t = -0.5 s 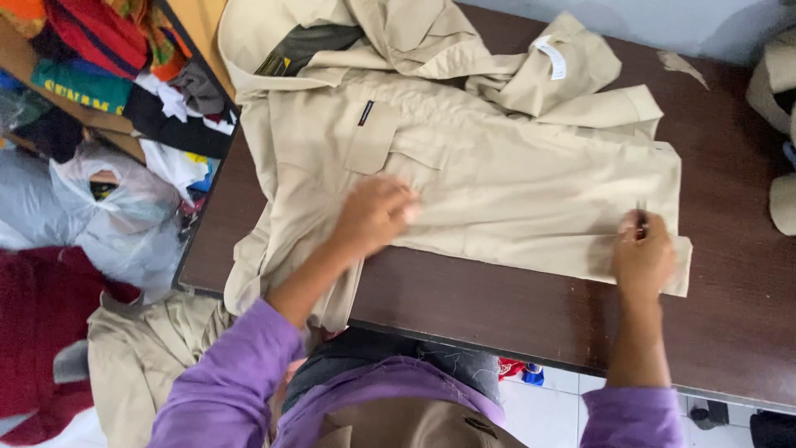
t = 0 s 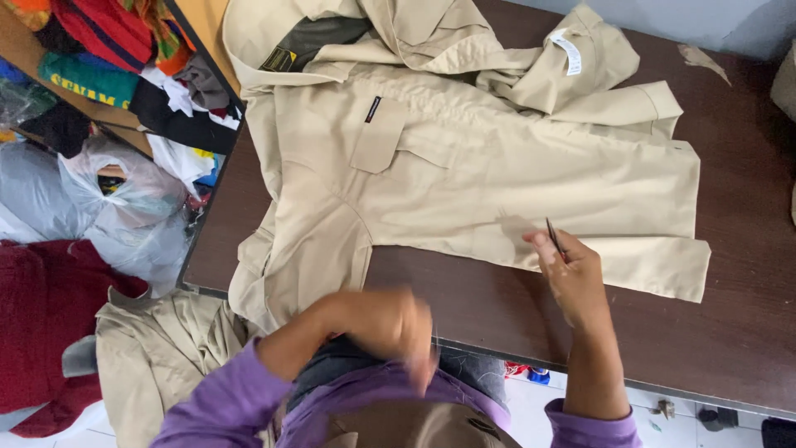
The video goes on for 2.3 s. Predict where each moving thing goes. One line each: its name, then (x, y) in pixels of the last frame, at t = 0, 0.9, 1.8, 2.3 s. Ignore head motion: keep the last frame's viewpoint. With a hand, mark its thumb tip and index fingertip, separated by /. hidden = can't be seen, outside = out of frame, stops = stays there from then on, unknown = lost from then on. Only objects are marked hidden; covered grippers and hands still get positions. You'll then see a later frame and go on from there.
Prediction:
beige work shirt: (466, 153) (477, 192) stops
small black thread snips: (556, 240) (563, 265) (451, 267) (398, 175)
left hand: (433, 350)/(422, 363) (384, 227)/(388, 238) (321, 113)/(326, 113) (336, 135)/(337, 123)
right hand: (537, 229)/(526, 230) (550, 272)/(551, 253) (427, 277)/(434, 293) (378, 175)/(385, 172)

